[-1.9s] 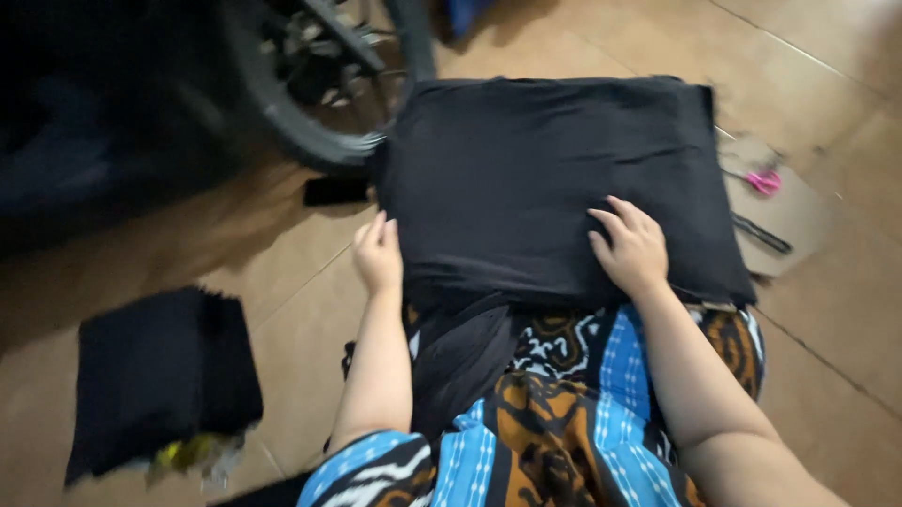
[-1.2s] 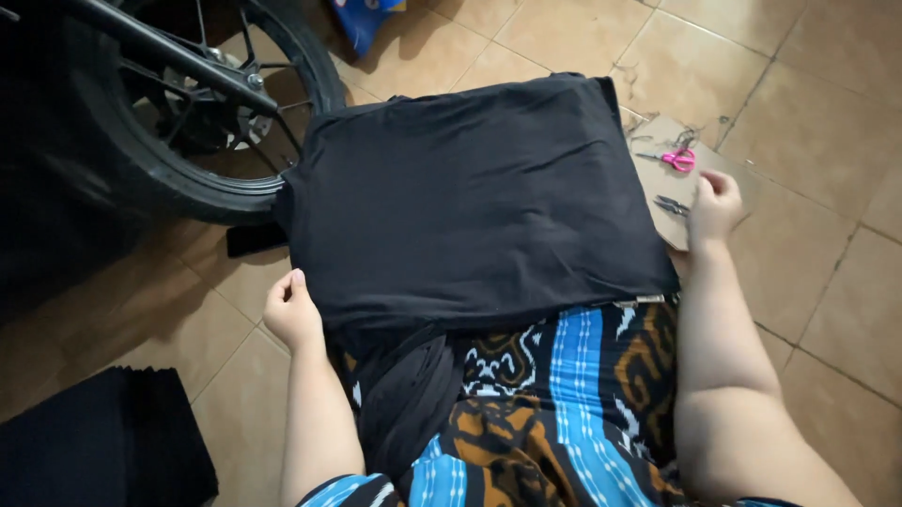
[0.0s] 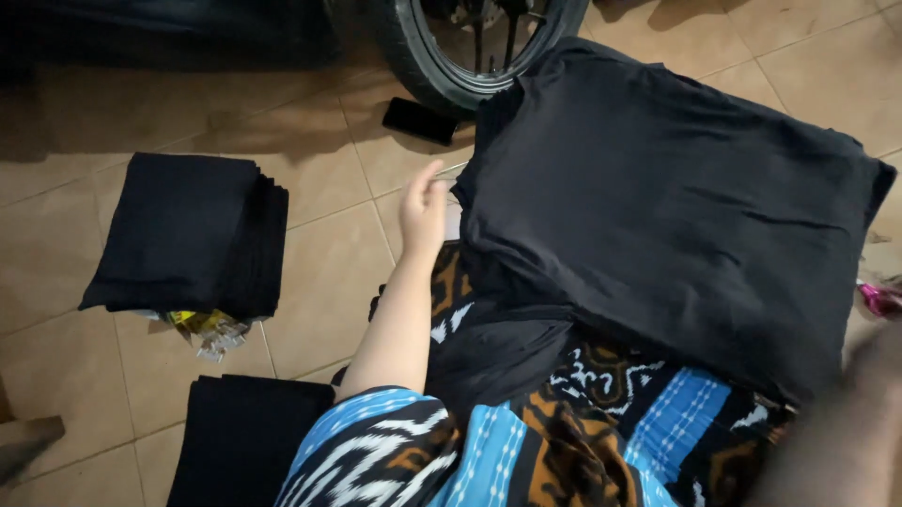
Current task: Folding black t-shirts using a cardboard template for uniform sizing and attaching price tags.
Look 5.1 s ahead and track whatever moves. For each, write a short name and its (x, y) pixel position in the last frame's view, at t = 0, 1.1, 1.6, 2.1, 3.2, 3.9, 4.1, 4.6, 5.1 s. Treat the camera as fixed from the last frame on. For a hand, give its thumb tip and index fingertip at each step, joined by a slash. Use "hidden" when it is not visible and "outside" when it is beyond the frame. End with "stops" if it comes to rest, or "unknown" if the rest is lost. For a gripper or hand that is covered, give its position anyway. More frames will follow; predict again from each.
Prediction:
black t-shirt: (662, 218) (640, 223) (644, 220) (649, 224) (657, 216) (661, 217) (655, 217) (649, 215) (646, 212)
black thread snips: hidden (497, 192) (492, 198) (503, 184) (554, 170) (551, 175) (532, 179) (541, 184) (494, 205)
left hand: (440, 186)/(440, 164) (457, 188)/(462, 190) (461, 190)/(465, 194) (418, 179)/(428, 174) (458, 192)/(455, 176) (472, 190)/(474, 185) (453, 183)/(454, 184) (451, 180)/(448, 190) (461, 188)/(459, 195)
right hand: (882, 288)/(885, 267) (500, 204)/(504, 189) (492, 209)/(501, 192) (503, 203)/(514, 185) (543, 193)/(539, 186) (540, 196)/(537, 188) (535, 186)/(530, 171) (535, 192)/(556, 179) (488, 207)/(497, 194)

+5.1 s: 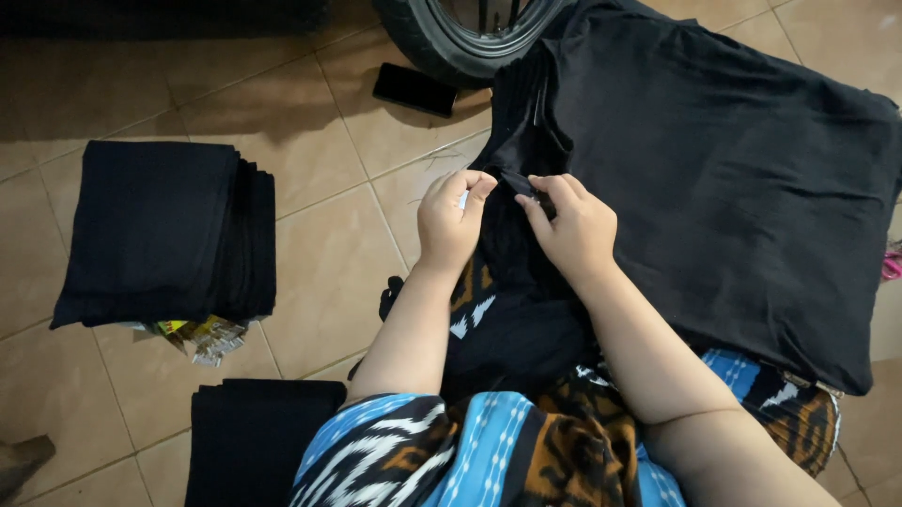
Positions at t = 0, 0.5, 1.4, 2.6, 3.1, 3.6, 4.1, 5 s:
black thread snips: (536, 197) (534, 200) (585, 160) (546, 199) (810, 245) (716, 226) (760, 288) (812, 362)
left hand: (495, 178)/(491, 185) (493, 177)/(489, 187) (441, 178)/(440, 149) (621, 306)/(637, 284) (558, 239)/(529, 171) (696, 230)/(700, 164) (594, 195)/(564, 144) (592, 198)/(574, 145)
right hand: (522, 195)/(532, 180) (522, 199)/(531, 184) (584, 171)/(589, 159) (541, 182)/(520, 198) (840, 236)/(818, 224) (713, 237)/(727, 221) outside/(901, 285) (801, 364)/(822, 362)

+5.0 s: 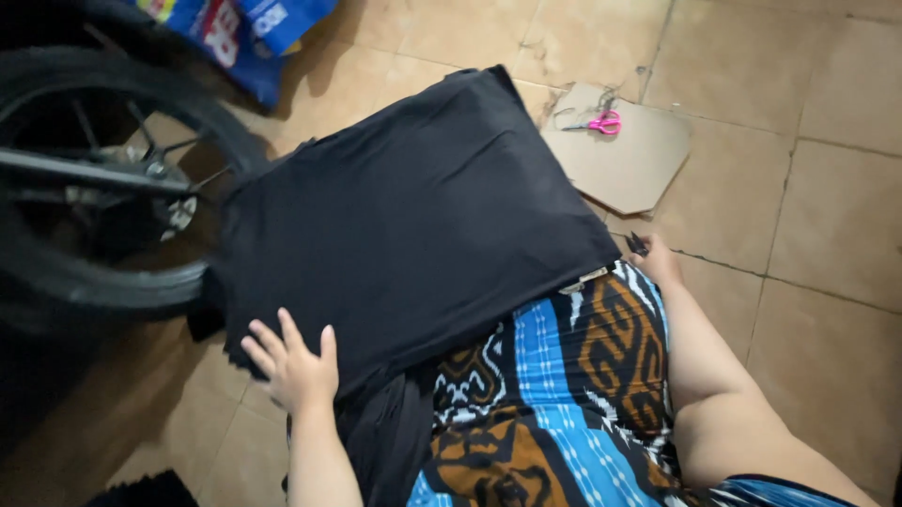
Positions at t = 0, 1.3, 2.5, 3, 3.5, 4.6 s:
cardboard folding template: (617, 148) (617, 148) (627, 146) (631, 127) (620, 136) (452, 217)
black thread snips: (637, 245) hidden hidden (663, 246) stops
right hand: (629, 256)/(642, 240) (626, 218)/(640, 192) (655, 176)/(650, 174) (694, 153)/(692, 136) (683, 162)/(678, 145) (538, 263)/(530, 242)

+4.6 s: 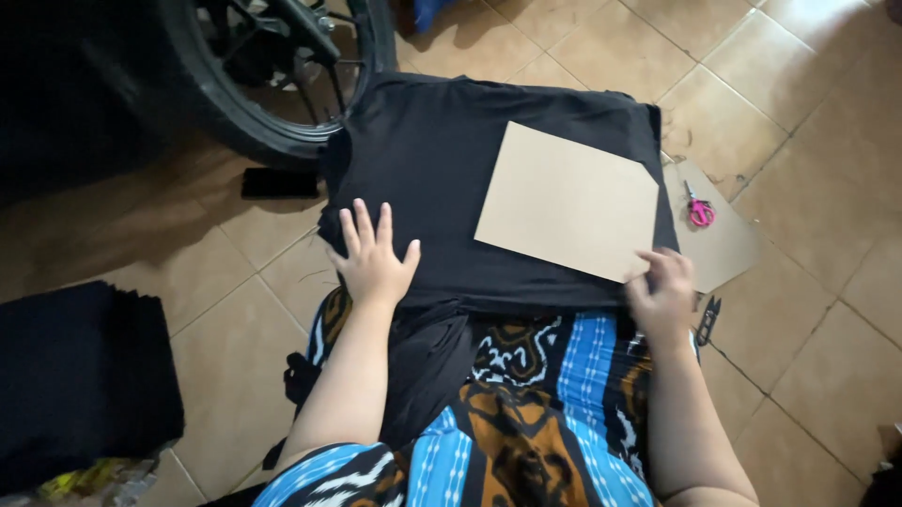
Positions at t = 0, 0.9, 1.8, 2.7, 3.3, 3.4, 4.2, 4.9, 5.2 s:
black t-shirt: (479, 190) (511, 194) (509, 205) (522, 210) (520, 207) (520, 208) (516, 220) (529, 210) (531, 205)
cardboard folding template: (568, 201) (673, 120) (505, 199) (454, 187) (459, 189) (465, 186) (473, 190) stops
left hand: (414, 247)/(386, 208) (374, 268)/(359, 255) (358, 230)/(351, 243) (364, 234)/(356, 235) (358, 234)/(350, 233) (359, 234)/(351, 233) (379, 205)/(375, 187) (391, 164)/(381, 151) (387, 151)/(385, 152)
right hand: (634, 277)/(639, 255) (729, 198)/(727, 196) (554, 269)/(555, 225) (491, 261)/(487, 239) (498, 258)/(496, 238) (499, 259)/(500, 239) (508, 262)/(507, 242) stops

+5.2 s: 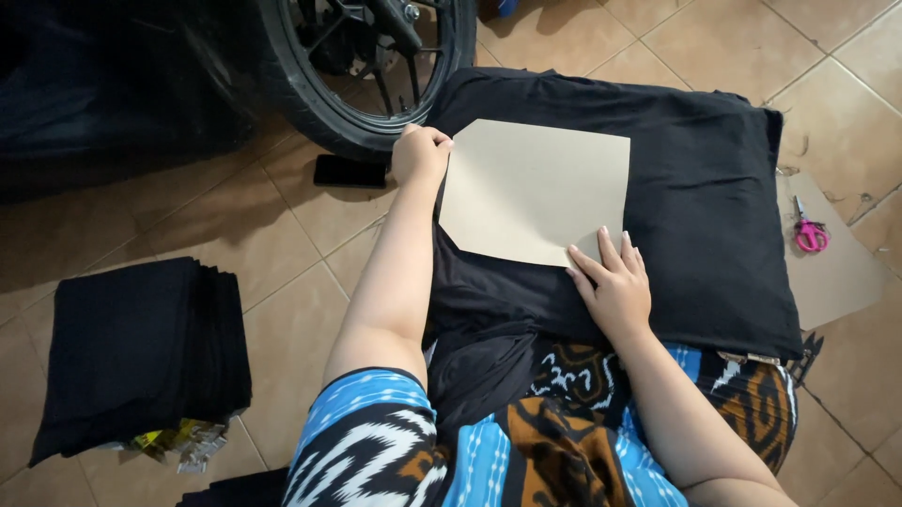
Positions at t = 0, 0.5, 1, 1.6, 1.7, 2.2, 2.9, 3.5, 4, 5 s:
black t-shirt: (599, 211) (600, 212) (600, 212) (611, 210) (612, 210) (609, 200) (607, 210) (610, 222) (610, 232) (607, 220)
left hand: (449, 145)/(448, 145) (369, 122)/(366, 120) (449, 132)/(467, 89) (439, 68)/(431, 90) (453, 63)/(442, 88) (439, 40)/(436, 51) (379, 152)/(364, 132) (421, 218)/(392, 217) (428, 221)/(407, 226) (476, 233)/(469, 230)
right hand: (568, 268)/(571, 247) (567, 267)/(570, 247) (573, 267)/(576, 247) (573, 266)/(577, 245) (574, 265)/(576, 244) (570, 266)/(572, 242) (569, 263)/(571, 243) (577, 268)/(578, 249) (582, 271)/(573, 254) (586, 269)/(571, 258)

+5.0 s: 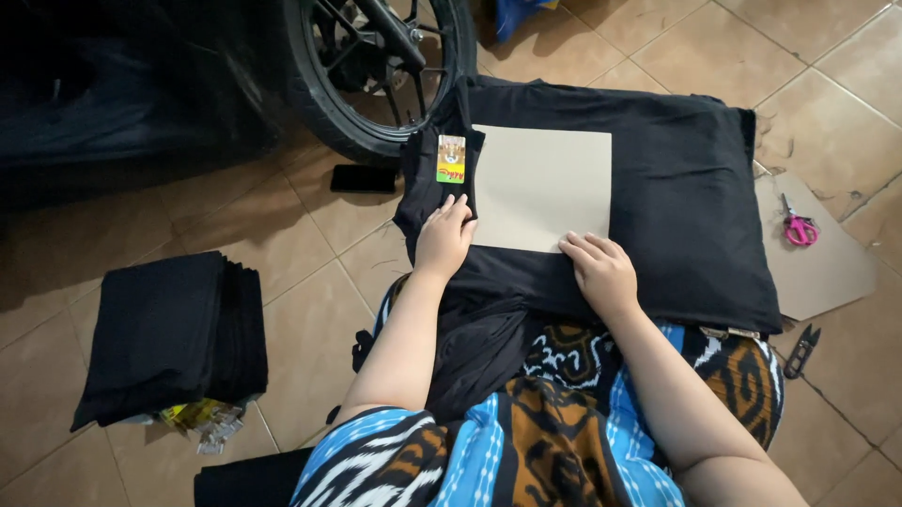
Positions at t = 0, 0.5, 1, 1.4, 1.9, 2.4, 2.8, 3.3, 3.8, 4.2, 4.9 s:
yellow-green price tag: (451, 159) (451, 159) (451, 159) (451, 159) (455, 147) (410, 190) (417, 183) stops
left hand: (474, 222)/(467, 220) (475, 224)/(470, 221) (472, 226)/(468, 223) (473, 234)/(476, 217) (471, 230)/(472, 218) (470, 232)/(470, 229) (472, 230)/(478, 214) (451, 254)/(440, 231) (467, 288)/(460, 266) (475, 299)/(440, 289) (469, 298)/(452, 304)
right hand: (576, 253)/(561, 243) (574, 255)/(560, 241) (567, 257)/(556, 242) (482, 202)/(485, 196) (448, 175)/(463, 155) (407, 201)/(402, 180) (509, 205)/(503, 193) (596, 271)/(592, 245) (589, 265)/(592, 240) (586, 264)/(592, 241) (556, 313)/(567, 273)

